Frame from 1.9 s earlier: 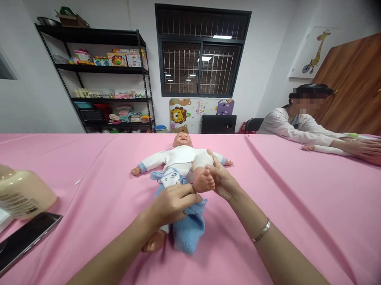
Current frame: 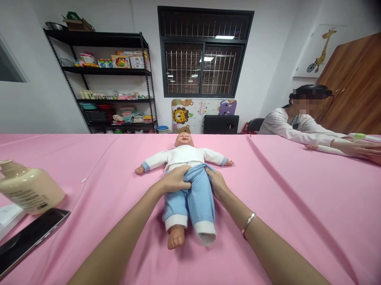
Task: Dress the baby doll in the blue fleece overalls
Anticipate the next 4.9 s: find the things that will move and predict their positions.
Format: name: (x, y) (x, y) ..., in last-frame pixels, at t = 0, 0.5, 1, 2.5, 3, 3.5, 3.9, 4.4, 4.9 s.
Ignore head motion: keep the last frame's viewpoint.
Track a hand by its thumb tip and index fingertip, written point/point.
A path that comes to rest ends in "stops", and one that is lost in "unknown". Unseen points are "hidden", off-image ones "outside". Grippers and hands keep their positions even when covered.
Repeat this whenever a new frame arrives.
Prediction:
baby doll in white top: (186, 171) (189, 171) (189, 174) (189, 175) (188, 178) (189, 181) (189, 181) (190, 183) (191, 185)
blue fleece overalls: (192, 196) (191, 189) (191, 194) (192, 196) (192, 199) (193, 202) (193, 202) (195, 205) (197, 209)
left hand: (191, 184)/(196, 174) (181, 162)/(173, 152) (178, 170)/(178, 166) (173, 172)/(172, 171) (155, 165)/(160, 165) (173, 166)/(174, 166) (171, 167)/(172, 168) unknown
right hand: (204, 167)/(201, 169) (206, 168)/(206, 171) (199, 172)/(199, 175) (210, 162)/(205, 165) (213, 161)/(210, 161) (205, 169)/(204, 169) (205, 168)/(202, 167) unknown

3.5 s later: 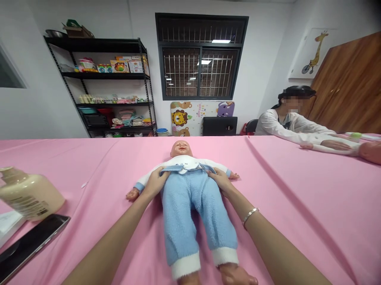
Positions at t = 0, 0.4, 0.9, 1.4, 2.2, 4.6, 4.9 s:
baby doll in white top: (189, 184) (189, 184) (190, 186) (191, 188) (191, 187) (188, 192) (188, 192)
blue fleece overalls: (193, 205) (194, 204) (195, 208) (197, 212) (199, 210) (195, 218) (195, 219)

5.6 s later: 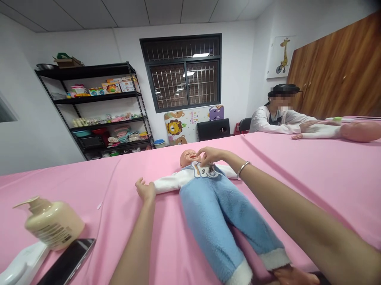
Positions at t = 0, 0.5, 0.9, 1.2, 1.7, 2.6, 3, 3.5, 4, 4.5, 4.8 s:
left hand: (153, 183)/(145, 180) (187, 180)/(183, 189) (181, 176)/(179, 183) (172, 172)/(172, 180) (185, 176)/(185, 183) (183, 179)/(186, 183) (188, 174)/(190, 174) (185, 179)/(187, 183) (183, 174)/(181, 178) (221, 174)/(225, 177) (210, 165)/(212, 160)
right hand: (201, 167)/(196, 159) (214, 174)/(216, 175) (219, 170)/(218, 170) (219, 169)/(220, 171) (224, 164)/(222, 162) (219, 169)/(216, 170) unknown

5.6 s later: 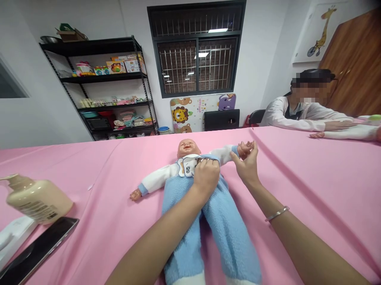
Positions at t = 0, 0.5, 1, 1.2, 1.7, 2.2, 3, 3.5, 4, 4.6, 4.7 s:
blue fleece overalls: (203, 211) (204, 212) (204, 211) (203, 210) (202, 210) (203, 209) (203, 209) (200, 208) (198, 208) (196, 204) (196, 205)
left hand: (215, 166)/(216, 168) (217, 165)/(219, 160) (217, 164)/(225, 159) (218, 165)/(225, 159) (214, 168)/(211, 163) (216, 173)/(217, 168) (191, 166)/(188, 164) (177, 176)/(176, 176) (173, 163)/(178, 163) (173, 161)/(176, 165) (169, 160)/(174, 159)
right hand: (231, 154)/(252, 140) (231, 156)/(244, 146) (223, 166)/(218, 149) (223, 169)/(213, 156) (216, 162)/(214, 163) (215, 154)/(214, 156) (216, 170)/(212, 162) (218, 167)/(213, 162) (207, 167)/(203, 168) (208, 167)/(208, 172) (209, 166)/(215, 175)

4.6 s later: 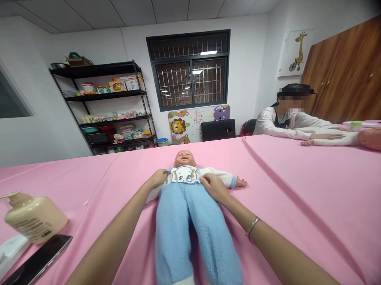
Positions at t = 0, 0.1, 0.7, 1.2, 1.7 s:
left hand: (168, 173)/(171, 177) (164, 172)/(169, 171) (166, 182)/(167, 178) (167, 194)/(166, 200) (168, 193)/(172, 189)
right hand: (201, 178)/(202, 182) (202, 177)/(207, 185) (207, 174)/(211, 181) (206, 182)/(210, 190) (204, 177)/(201, 179)

